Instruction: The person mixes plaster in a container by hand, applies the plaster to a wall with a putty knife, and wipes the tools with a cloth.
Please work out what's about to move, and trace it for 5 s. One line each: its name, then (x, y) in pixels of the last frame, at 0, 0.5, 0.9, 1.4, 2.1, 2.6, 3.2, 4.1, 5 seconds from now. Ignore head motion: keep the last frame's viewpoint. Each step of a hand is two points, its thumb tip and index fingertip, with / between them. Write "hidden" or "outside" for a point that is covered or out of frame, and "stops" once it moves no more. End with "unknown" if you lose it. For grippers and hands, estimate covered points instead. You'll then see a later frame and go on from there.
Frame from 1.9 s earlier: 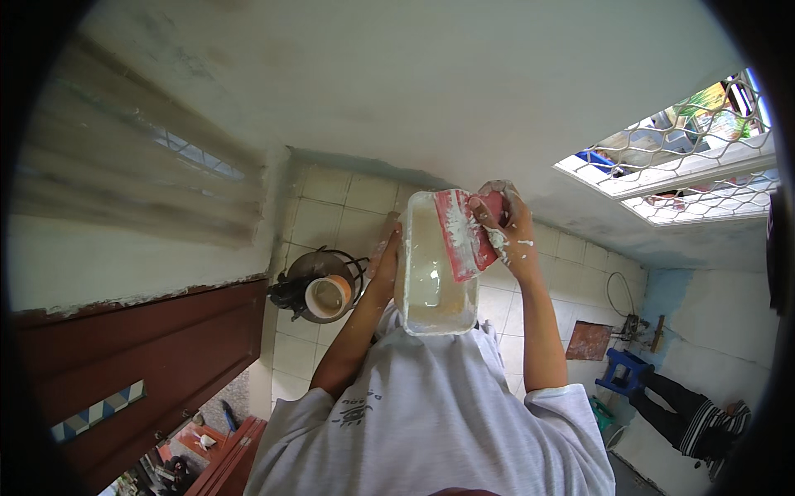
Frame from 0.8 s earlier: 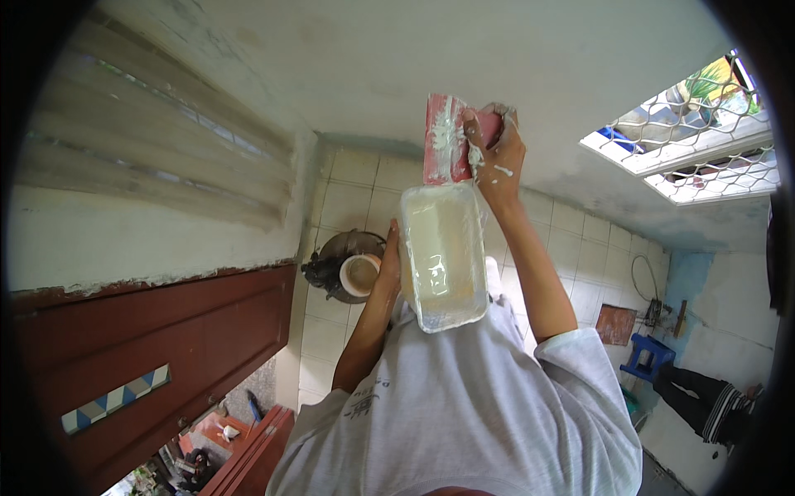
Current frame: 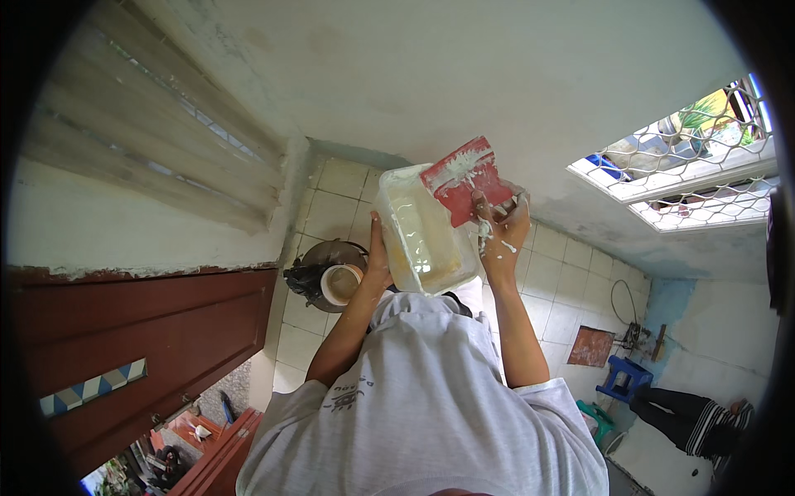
clear rectangular plastic container: (425, 232) (430, 228) (432, 229) (440, 236) (459, 210) (474, 201) (502, 211) (503, 214) (495, 214)
red plastic putty scraper: (467, 181) (462, 179) (463, 182) (471, 193) (473, 207) (496, 194) (521, 201) (539, 204) (537, 208)
left hand: (372, 213)/(407, 208) (382, 208)/(414, 204) (385, 207)/(414, 203) (392, 210)/(421, 209) (420, 200)/(446, 186) (443, 198)/(460, 183) (472, 209)/(481, 189) (478, 216)/(494, 193) (472, 214)/(494, 193)
right hand: (480, 195)/(495, 187) (474, 192)/(491, 184) (478, 194)/(491, 186) (485, 206)/(495, 198) (482, 216)/(481, 202) (506, 207)/(501, 194) (537, 211)/(526, 194) (546, 227)/(544, 219) (549, 226)/(544, 216)

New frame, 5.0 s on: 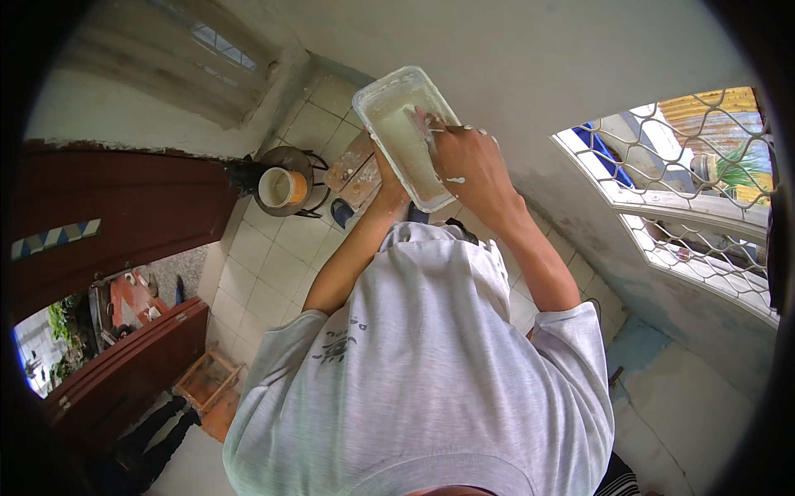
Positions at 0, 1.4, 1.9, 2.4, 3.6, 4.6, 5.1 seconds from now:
clear rectangular plastic container: (409, 139) (417, 140) (412, 134) (409, 134) (341, 122) (314, 136) (312, 134)
red plastic putty scraper: (427, 129) (415, 140) (415, 135) (415, 134) (335, 115) (291, 134) (279, 142)
left hand: (377, 131)/(416, 117) (364, 123)/(407, 112) (360, 122)/(406, 109) (360, 126)/(399, 114) (292, 113)/(342, 103) (274, 124)/(311, 118) (277, 125)/(308, 124)
right hand: (439, 154)/(438, 143) (433, 161)/(434, 150) (431, 152)/(430, 138) (432, 161)/(431, 137) (339, 141)/(344, 130) (293, 155)/(299, 145) (282, 155)/(290, 152)

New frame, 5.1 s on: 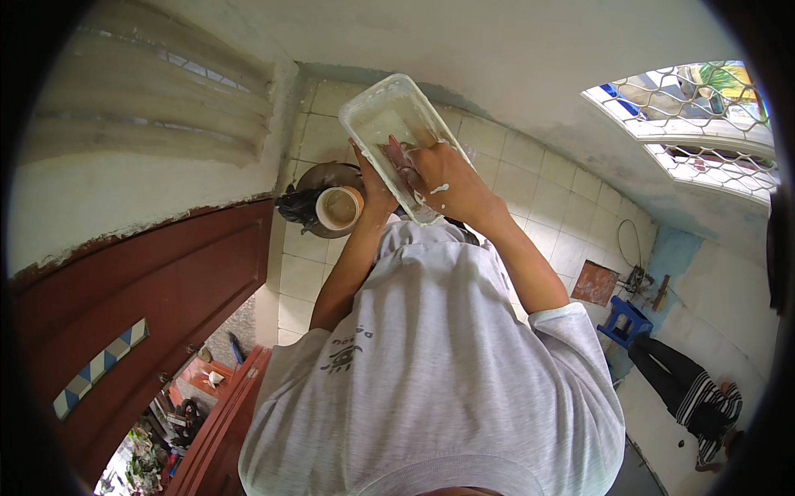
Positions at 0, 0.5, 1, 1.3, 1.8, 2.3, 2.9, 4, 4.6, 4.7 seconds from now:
clear rectangular plastic container: (401, 145) (383, 150) (379, 149) (385, 145) (385, 142) (405, 144) (409, 146) (406, 142) (410, 148) (416, 150)
red plastic putty scraper: (402, 162) (401, 132) (392, 142) (387, 163) (389, 156) (384, 148) (388, 150) (394, 155) (430, 139) (442, 146)
right hand: (415, 177)/(420, 171) (421, 166)/(418, 148) (417, 171)/(417, 162) (406, 178)/(399, 159) (410, 177)/(406, 162) (401, 168)/(403, 163) (409, 173)/(406, 166) (411, 175)/(412, 168) (443, 165)/(437, 140) (452, 160)/(450, 137)

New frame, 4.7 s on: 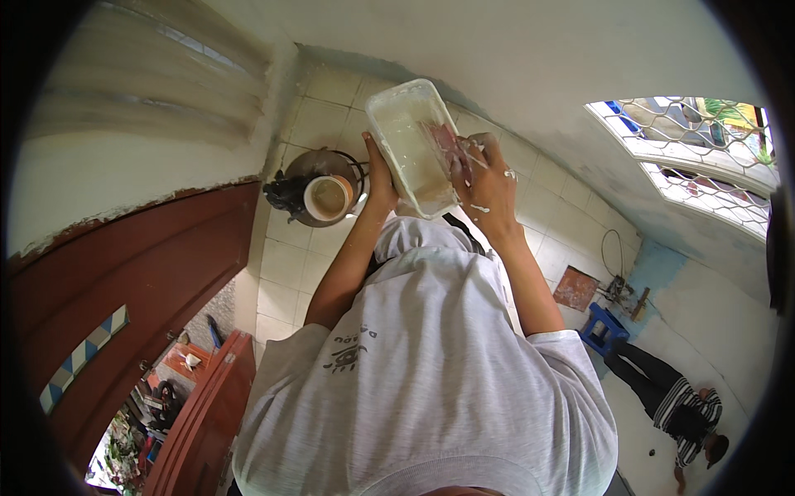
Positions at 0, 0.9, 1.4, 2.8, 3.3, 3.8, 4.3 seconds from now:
clear rectangular plastic container: (416, 148) (447, 160) (426, 155) stops
black plastic bag: (286, 195) (286, 195) (286, 195) (281, 191) (267, 188) (347, 150) (500, 184)
left hand: (364, 136)/(399, 129) (424, 155)/(425, 163) (411, 163)/(408, 165) (282, 196)/(275, 191) (250, 209)/(255, 199) (338, 193)/(341, 173) (442, 169)/(451, 169)
right hand: (456, 166)/(457, 142) (464, 162)/(466, 159) (443, 158)/(445, 149) (282, 198)/(280, 181) (288, 168)/(282, 161) (371, 195)/(364, 168) (504, 208)/(506, 198)

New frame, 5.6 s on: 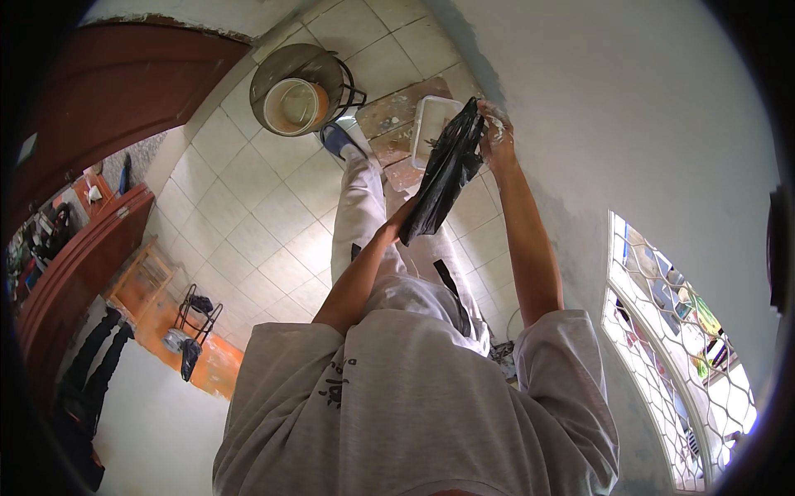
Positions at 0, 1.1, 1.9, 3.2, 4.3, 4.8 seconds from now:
black plastic bag: (445, 171) (444, 168) (446, 167) (454, 155) stops
right hand: (485, 111)/(481, 105) (474, 101)/(471, 97) (470, 98)/(465, 94) (477, 85)/(468, 83) (480, 88)/(473, 86) (479, 93)/(474, 94)

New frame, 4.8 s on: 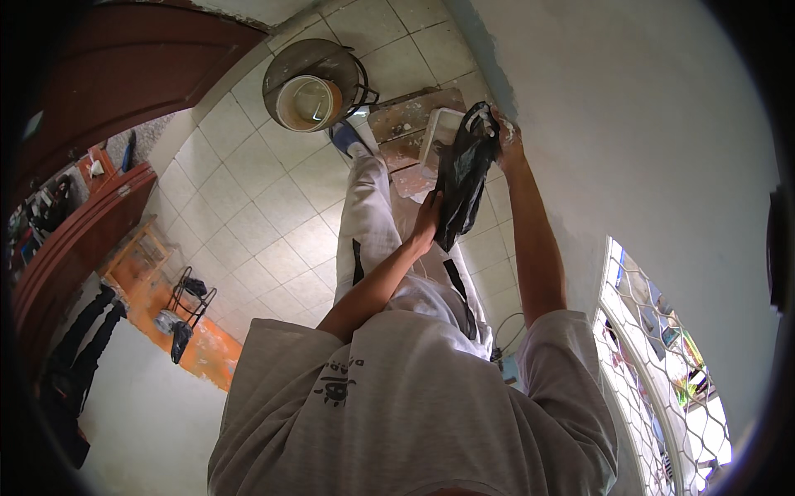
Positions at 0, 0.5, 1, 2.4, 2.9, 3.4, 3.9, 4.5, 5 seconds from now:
left hand: (439, 193)/(445, 189) (436, 197)/(444, 194) (435, 199)/(443, 197) (433, 204)/(440, 201) (435, 202)/(443, 202) (436, 195)/(443, 194) (441, 180)/(449, 182) (445, 168)/(451, 175) (433, 177)/(436, 182)
right hand: (495, 110)/(489, 109) (494, 120)/(489, 118) (497, 123)/(491, 122) (494, 134)/(487, 129) (495, 134)/(488, 127) (499, 130)/(492, 125) (504, 123)/(501, 117) (508, 114)/(504, 110) (500, 139)/(503, 123)

